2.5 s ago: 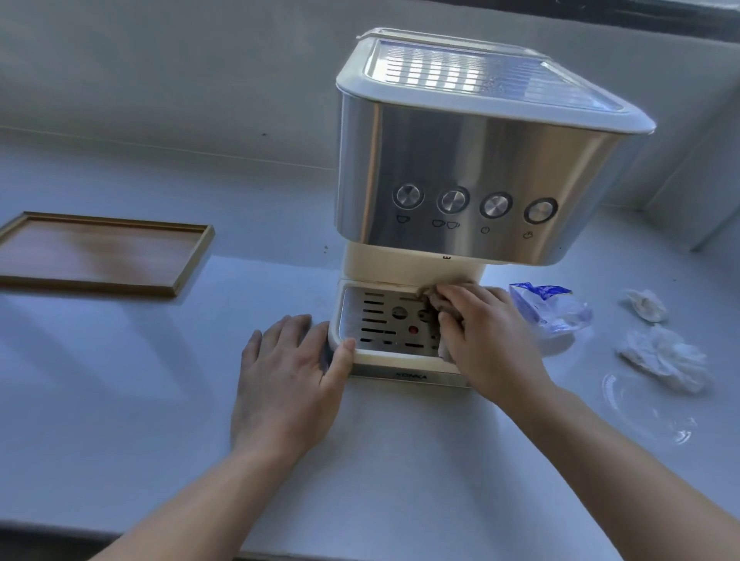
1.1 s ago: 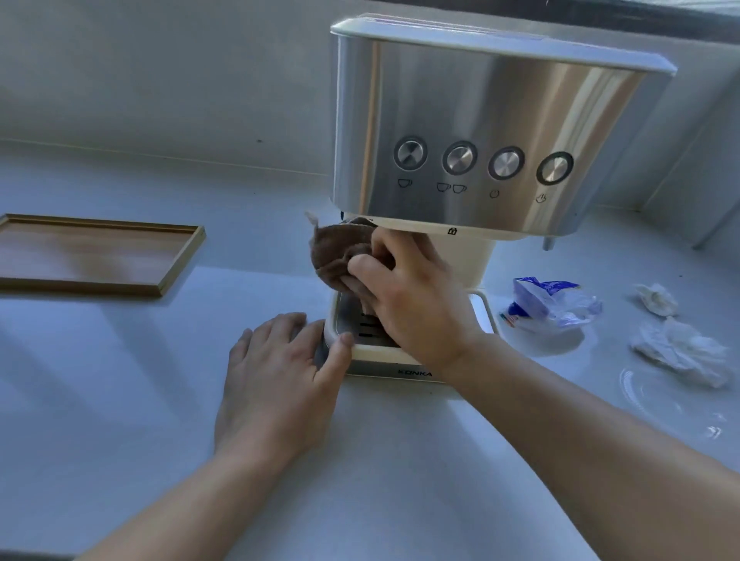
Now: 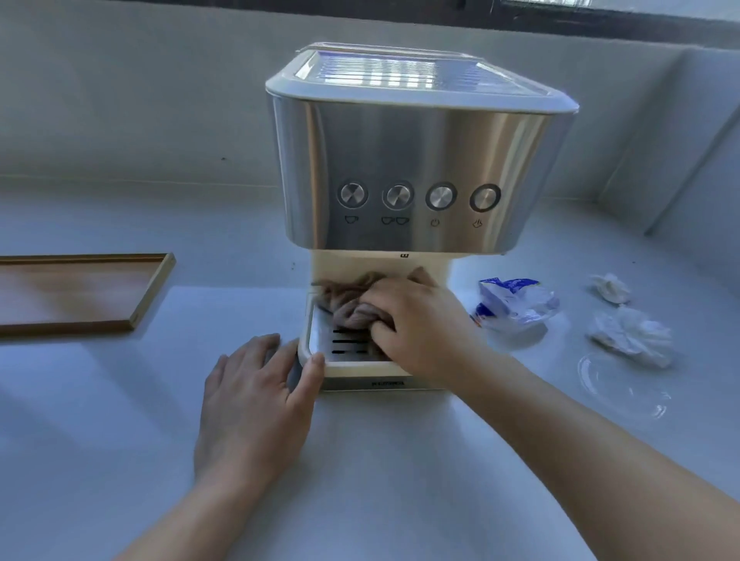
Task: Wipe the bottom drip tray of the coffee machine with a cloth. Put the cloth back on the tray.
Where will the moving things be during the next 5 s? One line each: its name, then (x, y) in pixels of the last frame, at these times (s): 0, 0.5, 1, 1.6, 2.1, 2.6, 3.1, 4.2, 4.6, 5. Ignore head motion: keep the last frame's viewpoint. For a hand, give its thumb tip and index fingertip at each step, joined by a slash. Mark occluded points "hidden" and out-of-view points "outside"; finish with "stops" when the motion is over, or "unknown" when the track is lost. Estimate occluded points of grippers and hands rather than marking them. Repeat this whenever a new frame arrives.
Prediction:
gray-brown cloth: (356, 301) (320, 302) (395, 331) (404, 320) (309, 343) (156, 351) outside (21, 400) (31, 390) (35, 389)
left hand: (310, 358)/(310, 356) (306, 361)/(305, 342) (301, 362)/(301, 336) (298, 357)/(295, 328) (267, 393)/(276, 286) (140, 425)/(170, 363) outside outside outside outside/(9, 313)
right hand: (379, 325)/(365, 322) (325, 320)/(311, 307) (424, 350)/(407, 335) (419, 365)/(407, 340) (322, 335)/(319, 326) (67, 345)/(106, 328) outside (24, 386)/(22, 378) (36, 398)/(54, 343) (56, 380)/(100, 312)

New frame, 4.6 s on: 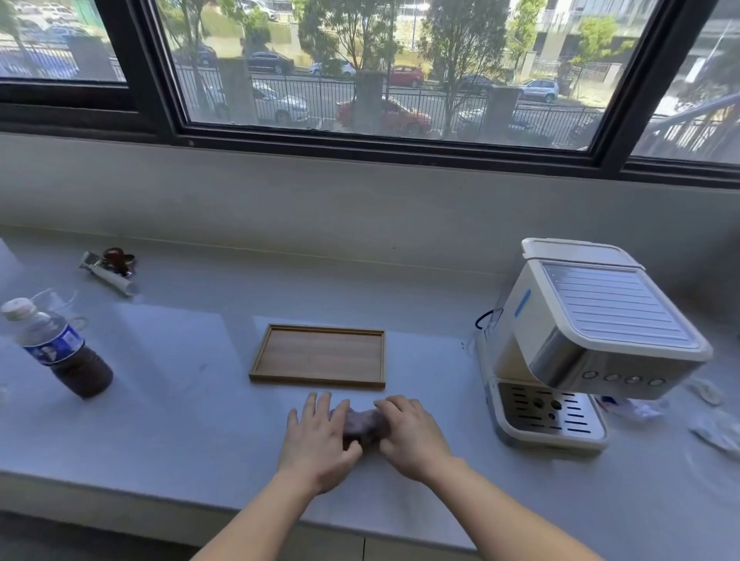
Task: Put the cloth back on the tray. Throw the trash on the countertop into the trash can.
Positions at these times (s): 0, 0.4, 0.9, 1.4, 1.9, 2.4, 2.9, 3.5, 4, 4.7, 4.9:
clear plastic lid: (715, 472) (715, 472) (715, 472) (715, 472) (715, 472) (715, 472) (711, 464) outside outside outside outside
large crumpled white tissue: (719, 433) (719, 433) (719, 433) (719, 433) (719, 433) (719, 433) (733, 443) outside outside outside outside
left hand: (354, 441)/(345, 398) (379, 436)/(372, 390) (510, 475)/(501, 414) (723, 547)/(702, 484) outside/(728, 485) outside/(696, 432) (718, 482)/(687, 444) outside/(711, 456) outside outside outside
right hand: (385, 435)/(376, 402) (423, 435)/(424, 397) (552, 494)/(549, 442) outside outside outside outside outside outside outside outside

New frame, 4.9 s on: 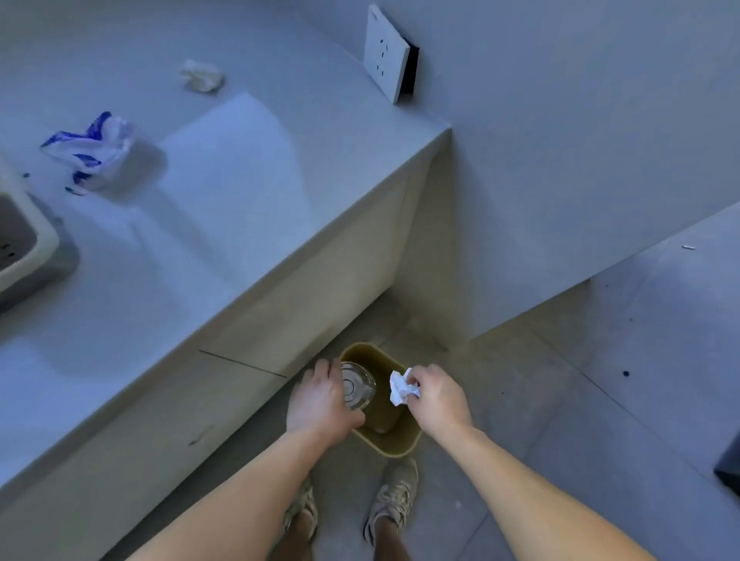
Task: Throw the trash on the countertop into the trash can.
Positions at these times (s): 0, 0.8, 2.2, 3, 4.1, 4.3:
clear plastic lid: (353, 385) hidden (372, 408) stops
large crumpled white tissue: (402, 386) (401, 393) (387, 384) stops
small crumpled white tissue: (201, 76) (201, 76) (201, 76) (201, 76) (190, 86) (202, 90)
blue and white plastic wrapper: (91, 150) (91, 150) (91, 150) (91, 150) (101, 123) (108, 116)
left hand: (364, 412)/(339, 358) (364, 397)/(355, 357) (334, 318)/(318, 252) (145, 178)/(126, 148) (108, 158)/(125, 135) (112, 148)/(125, 120)
right hand: (411, 391)/(409, 380) (405, 396)/(407, 381) (382, 274)/(379, 244) (218, 134)/(210, 119) (218, 80)/(208, 88) (228, 84)/(215, 91)

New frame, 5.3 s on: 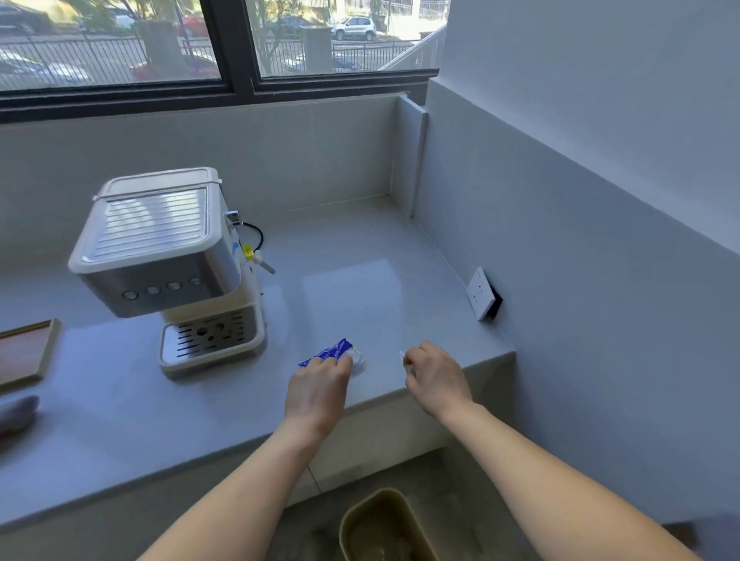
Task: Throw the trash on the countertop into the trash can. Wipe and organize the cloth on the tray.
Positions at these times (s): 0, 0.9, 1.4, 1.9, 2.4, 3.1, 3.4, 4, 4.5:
small crumpled white tissue: (407, 362) (413, 528) (415, 553) outside hidden hidden hidden hidden hidden
blue and white plastic wrapper: (334, 356) (364, 508) (377, 543) (383, 542) (374, 535) (374, 535) (374, 535) hidden hidden
left hand: (325, 382)/(341, 367) (350, 539)/(360, 536) (368, 560)/(373, 553) (379, 557)/(385, 545) (372, 553)/(376, 532) (347, 528)/(345, 508) (319, 511)/(315, 471) (208, 443)/(187, 391) outside
right hand: (415, 366)/(410, 365) (419, 532)/(415, 518) (414, 555)/(413, 543) outside/(412, 557) (409, 557)/(411, 540) (391, 515)/(394, 486) (373, 472)/(373, 439) (282, 413)/(279, 373) (81, 401)/(87, 370)

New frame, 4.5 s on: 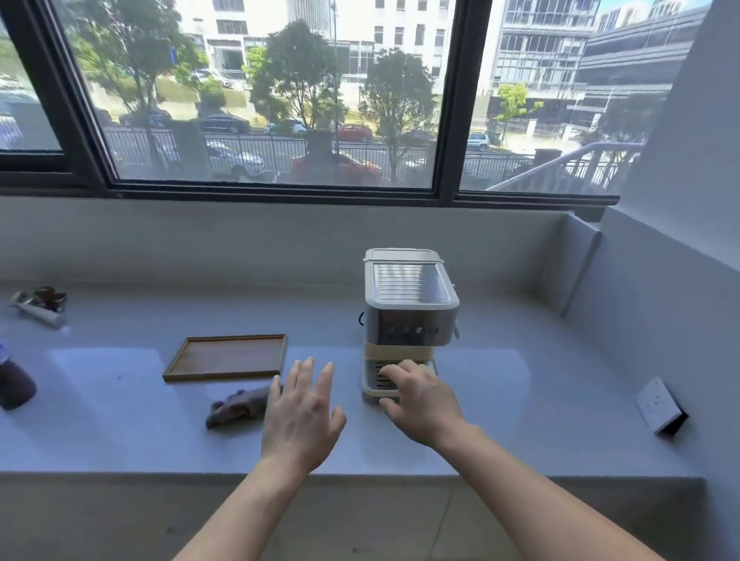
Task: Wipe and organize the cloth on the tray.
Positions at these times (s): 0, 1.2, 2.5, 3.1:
gray-brown cloth: (240, 407) (256, 409) (235, 359) (240, 361)
left hand: (338, 404)/(326, 363) (239, 409)/(231, 378) (197, 348)/(204, 347) (203, 349)/(210, 348)
right hand: (384, 396)/(384, 376) (263, 400)/(259, 380) (234, 352)/(235, 342) (235, 351)/(236, 342)

